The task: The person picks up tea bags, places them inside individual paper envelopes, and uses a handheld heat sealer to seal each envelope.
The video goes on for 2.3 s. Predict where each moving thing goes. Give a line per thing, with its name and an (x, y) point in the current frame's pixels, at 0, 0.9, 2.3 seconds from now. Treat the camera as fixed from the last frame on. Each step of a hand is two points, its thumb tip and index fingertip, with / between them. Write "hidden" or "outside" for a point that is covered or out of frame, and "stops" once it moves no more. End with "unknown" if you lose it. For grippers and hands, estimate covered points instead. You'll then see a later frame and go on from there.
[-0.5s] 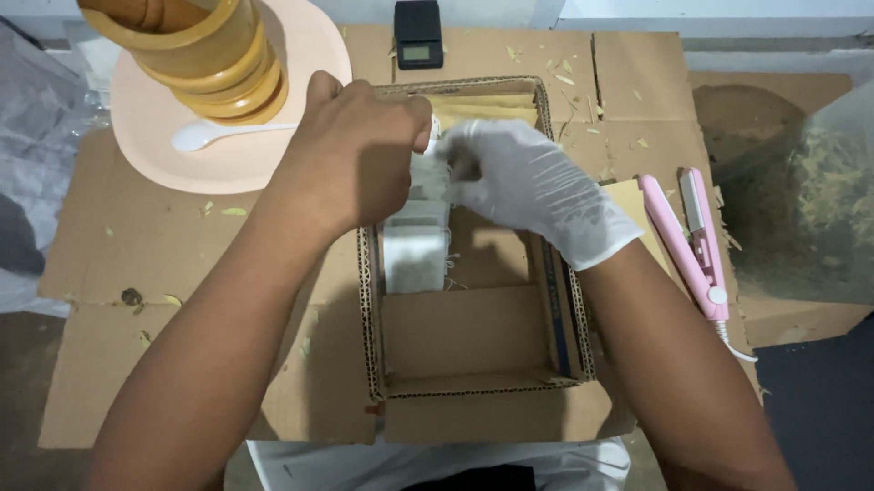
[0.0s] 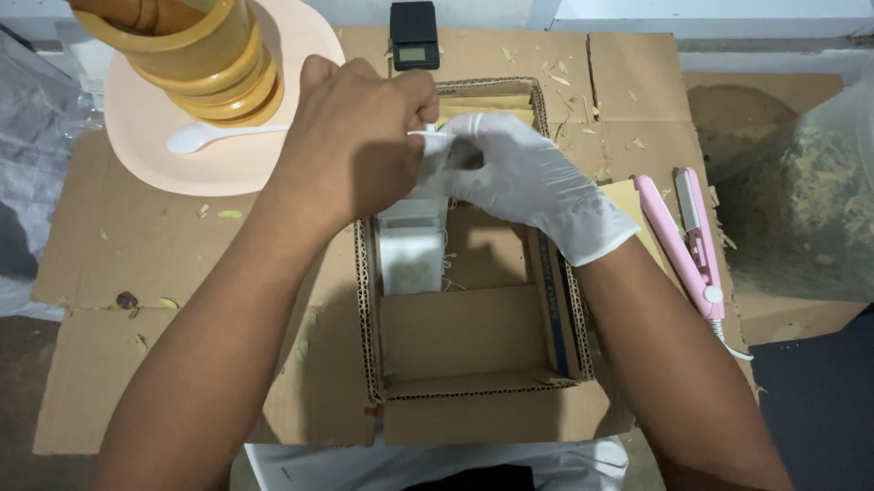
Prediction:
white tea bag: (432, 153) (484, 158) hidden
left hand: (396, 142)/(425, 130) (447, 146)/(472, 123) (557, 241)/(554, 113)
right hand: (434, 183)/(442, 171) (494, 153)/(497, 137) (539, 175)/(550, 126)

